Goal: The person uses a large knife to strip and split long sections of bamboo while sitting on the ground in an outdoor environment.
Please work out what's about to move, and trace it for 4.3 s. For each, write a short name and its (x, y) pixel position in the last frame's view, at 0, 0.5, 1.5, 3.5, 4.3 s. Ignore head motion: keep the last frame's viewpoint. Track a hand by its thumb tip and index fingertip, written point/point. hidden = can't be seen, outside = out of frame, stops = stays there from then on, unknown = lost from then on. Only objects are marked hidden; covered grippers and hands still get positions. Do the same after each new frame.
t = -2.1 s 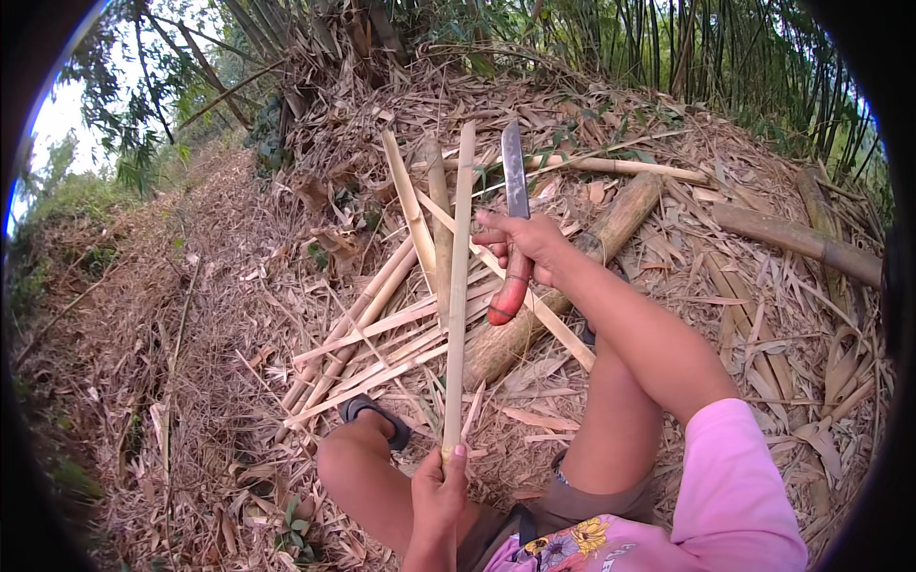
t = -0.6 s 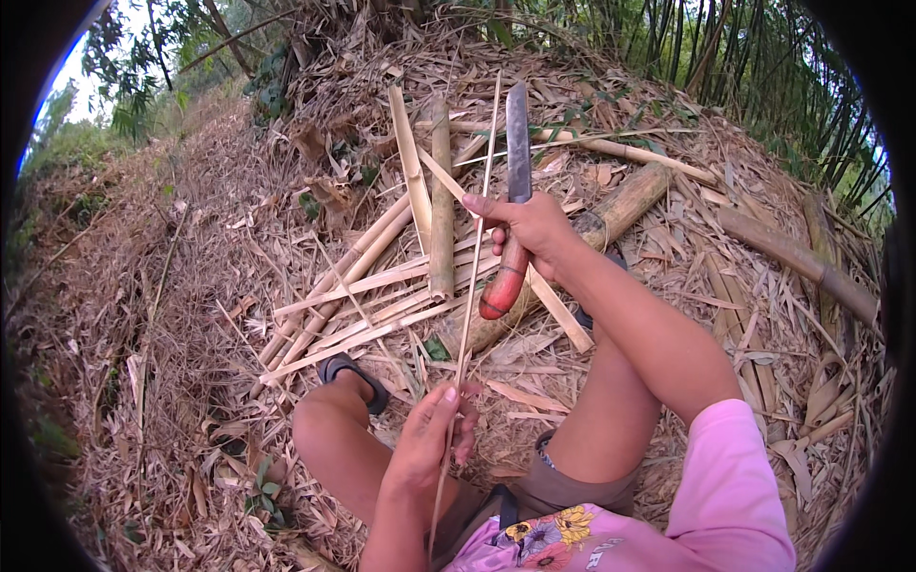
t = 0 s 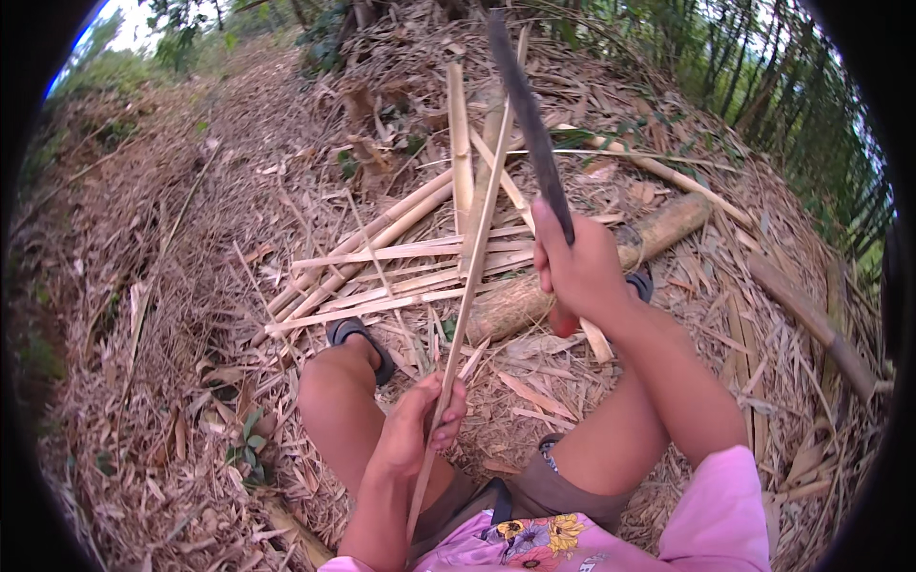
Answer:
large knife with red handle: (547, 174) (446, 402) (485, 397) (554, 163) (626, 138)
long flat bamboo strip: (462, 322) (477, 351) (498, 356) (505, 338) (468, 315)
left hand: (432, 379)/(460, 392) (454, 374)/(472, 386) (467, 408)/(491, 432) (456, 477)/(468, 506) (438, 500)/(449, 522)
right hand: (529, 215)/(541, 256) (471, 425)/(516, 395) (508, 415)/(565, 372) (561, 180)/(598, 185) (611, 130)/(625, 169)

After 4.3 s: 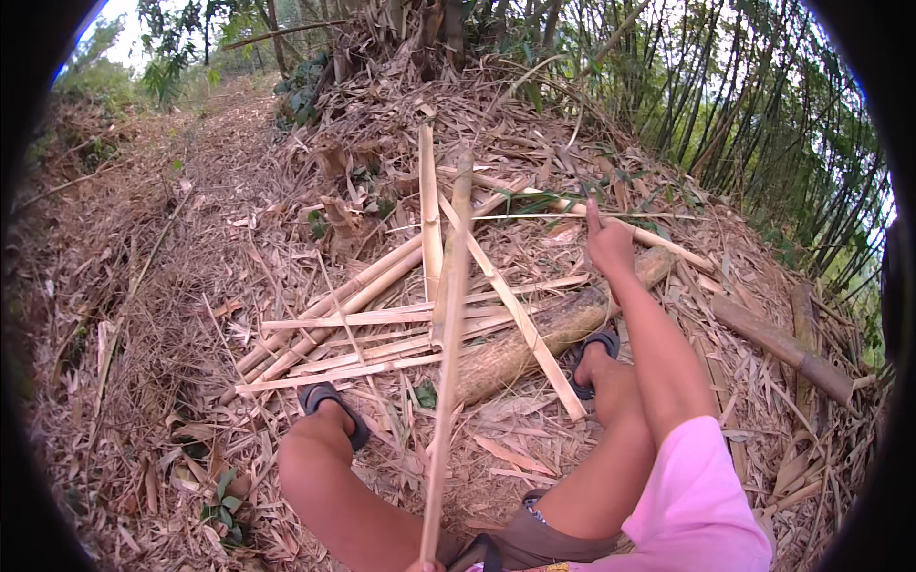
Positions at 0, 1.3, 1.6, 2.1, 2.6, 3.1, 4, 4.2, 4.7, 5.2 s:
large knife with red handle: (593, 207) (428, 331) (410, 436) (413, 463) (424, 385) (455, 290) (472, 277) (467, 330) (517, 261) (453, 339)
long flat bamboo strip: (447, 386) (412, 391) (410, 382) (426, 384) (417, 371) (434, 389) (439, 392) (446, 393) (451, 411) (439, 396)
left hand: (430, 559)/outside (394, 442)/(416, 447) (386, 424)/(409, 417) (396, 428)/(414, 441) (392, 431)/(408, 437) (405, 481)/(419, 496) (407, 514)/(421, 527) (414, 514)/(428, 522) (409, 523)/(424, 535) (408, 506)/(428, 517)
right hand: (579, 202)/(591, 237) (468, 366)/(485, 361) (439, 450)/(479, 408) (438, 473)/(474, 424) (457, 393)/(495, 351) (493, 292)/(523, 289) (495, 320)/(532, 304) (487, 345)/(522, 326) (519, 289)/(549, 291) (474, 368)/(515, 348)

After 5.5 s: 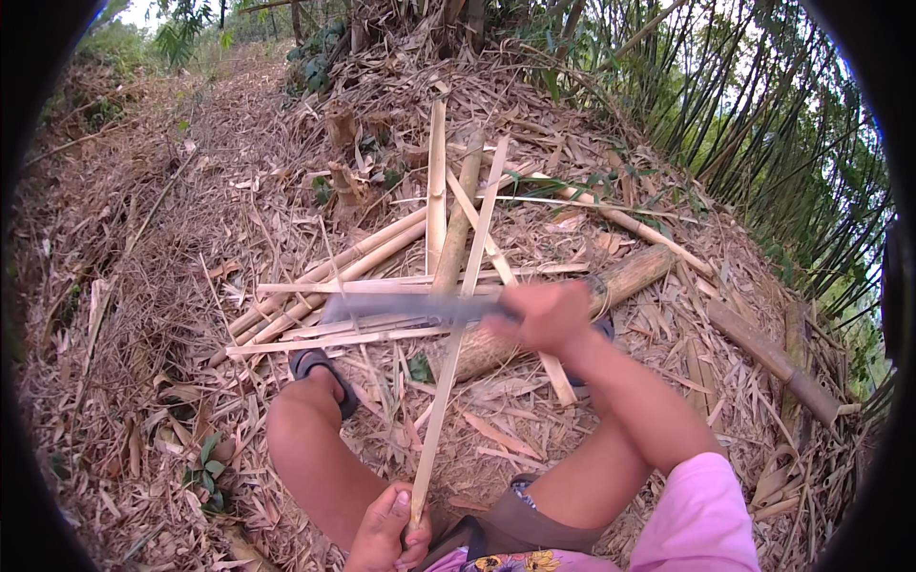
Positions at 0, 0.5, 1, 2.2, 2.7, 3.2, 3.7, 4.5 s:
large knife with red handle: (458, 306) (511, 231) (544, 220) (495, 299) (494, 288) (411, 419) (426, 352) (432, 375)
long flat bamboo strip: (445, 380) (464, 385) (467, 390) (421, 376) (458, 386) (423, 374) (420, 383) (439, 368)
left hand: (406, 491)/(420, 503) (415, 503)/(430, 516) (409, 517)/(425, 530) (408, 411)/(424, 384) (453, 419)/(457, 400) (407, 421)/(431, 446) (406, 429)/(429, 454) (425, 433)/(443, 453)
right hand: (490, 314)/(527, 305) (526, 250)/(553, 257) (554, 224)/(569, 246) (476, 313)/(481, 350) (464, 333)/(467, 334) (431, 437)/(463, 396) (440, 382)/(492, 362) (442, 410)/(495, 381)

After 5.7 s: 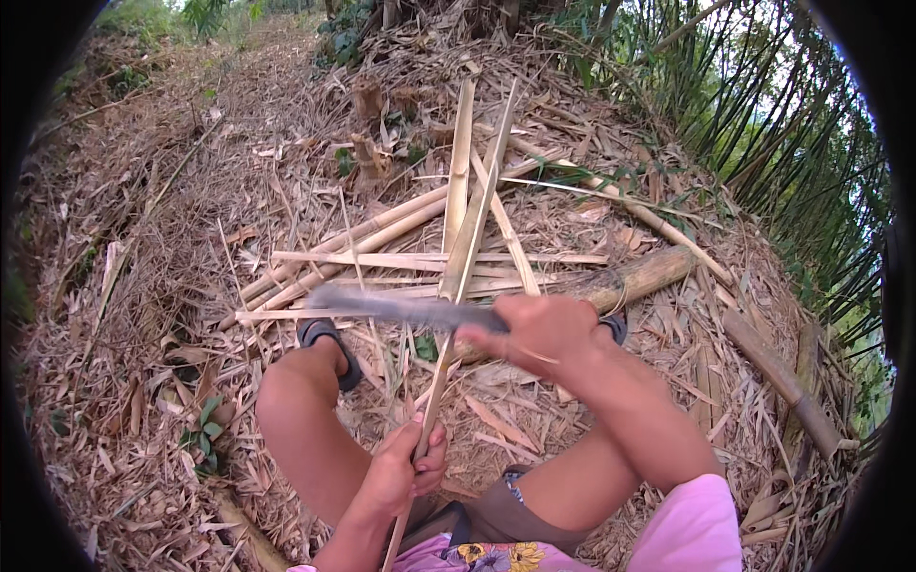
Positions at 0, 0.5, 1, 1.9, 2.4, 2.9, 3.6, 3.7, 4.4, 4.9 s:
large knife with red handle: (451, 316) (419, 372) (432, 362) (498, 249) (487, 270) (534, 202) (568, 226) (566, 225) (536, 240) (454, 281)
long flat bamboo strip: (445, 357) (424, 335) (438, 332) (439, 345) (441, 355) (448, 364) (424, 325) (433, 323) (463, 357) (423, 355)
left hand: (415, 412)/(431, 444) (415, 402)/(422, 435) (419, 415)/(425, 451) (407, 450)/(407, 485) (395, 492)/(398, 504) (388, 521)/(390, 530) (377, 449)/(387, 485) (384, 436)/(397, 476) (409, 435)/(423, 478) (410, 413)/(422, 430)
right hand: (474, 310)/(517, 304) (427, 390)/(482, 368) (444, 374)/(494, 352) (496, 278)/(528, 285) (514, 267)/(545, 275) (538, 220)/(562, 247) (547, 236)/(560, 267) (541, 240)/(548, 263) (499, 261)/(511, 278) (475, 310)/(504, 330)

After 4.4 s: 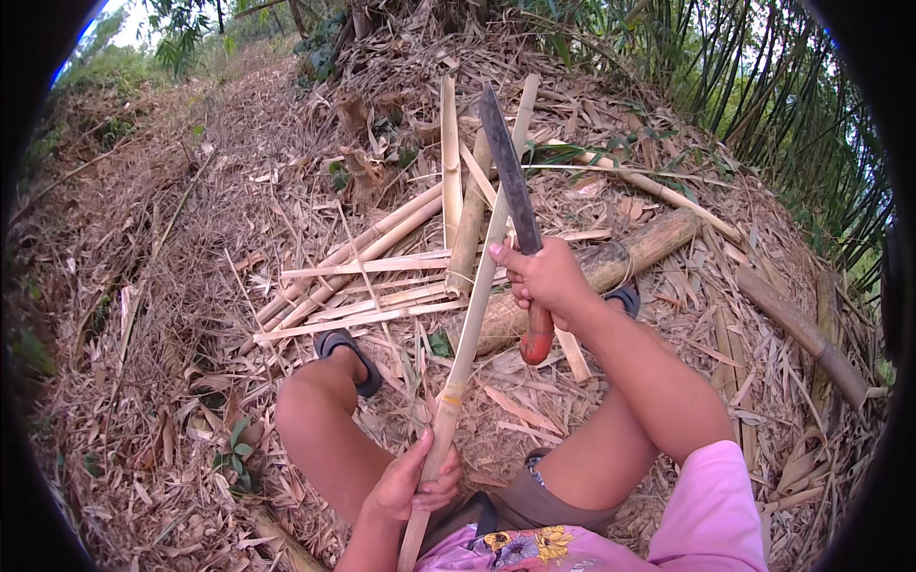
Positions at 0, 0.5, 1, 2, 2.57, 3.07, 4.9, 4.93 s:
large knife with red handle: (524, 222) (448, 274) (430, 372) (457, 297) (430, 356) (427, 359) (558, 178) (546, 178)
long flat bamboo strip: (467, 347) (427, 350) (433, 332) (447, 337) (439, 325) (434, 324) (478, 319) (477, 315)
left hand: (424, 430)/(442, 471) (421, 408)/(435, 424) (422, 393)/(440, 406) (437, 395)/(452, 411) (429, 387)/(443, 403) (430, 386)/(443, 400) (427, 488)/(437, 501) (428, 486)/(437, 499)
right hand: (490, 248)/(505, 263) (469, 299)/(505, 316) (450, 389)/(501, 355) (479, 330)/(527, 315) (460, 376)/(508, 343) (453, 378)/(505, 347) (561, 190)/(577, 219) (558, 190)/(574, 221)

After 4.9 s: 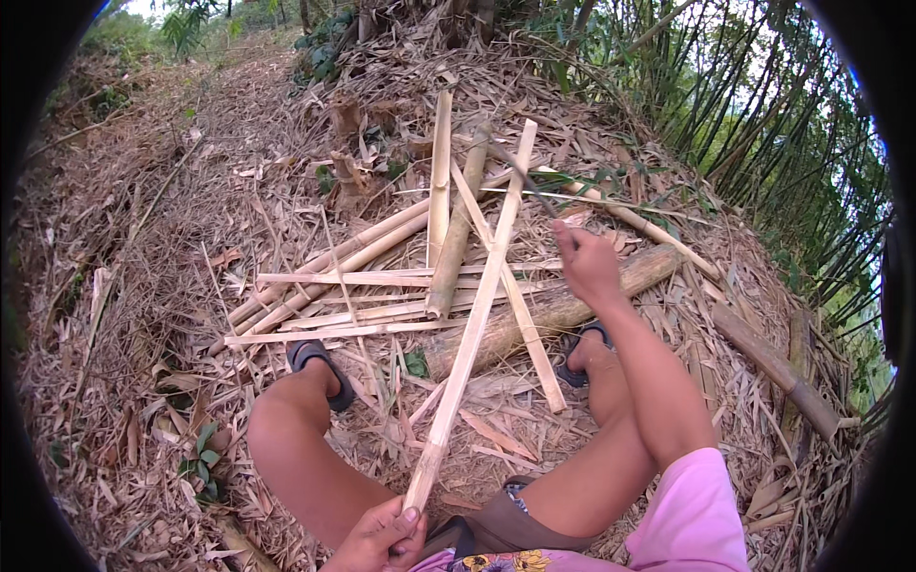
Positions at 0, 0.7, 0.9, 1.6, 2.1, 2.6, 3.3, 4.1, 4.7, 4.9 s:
large knife with red handle: (547, 209) (518, 249) (497, 256) (475, 270) (441, 356) (516, 234) (570, 250) (544, 246) (545, 245) (537, 249)
long flat bamboo strip: (469, 343) (467, 360) (454, 370) (447, 371) (430, 376) (444, 384) (417, 395) (453, 407) (441, 417) (397, 395)
left hand: (414, 512)/(422, 525) (410, 496)/(426, 512) (410, 440)/(418, 426) (424, 422)/(434, 444) (411, 434)/(421, 455) (412, 463)/(420, 485) (395, 481)/(404, 499) (399, 491)/(422, 517) (398, 513)/(405, 524) (374, 486)/(387, 497)
right hand: (558, 223)/(568, 254) (480, 286)/(491, 306) (466, 304)/(480, 323) (481, 298)/(531, 297) (470, 344)/(508, 326) (537, 249)/(560, 271) (564, 251)/(577, 284) (514, 251)/(520, 262) (517, 242)/(517, 257) (509, 235)/(501, 258)

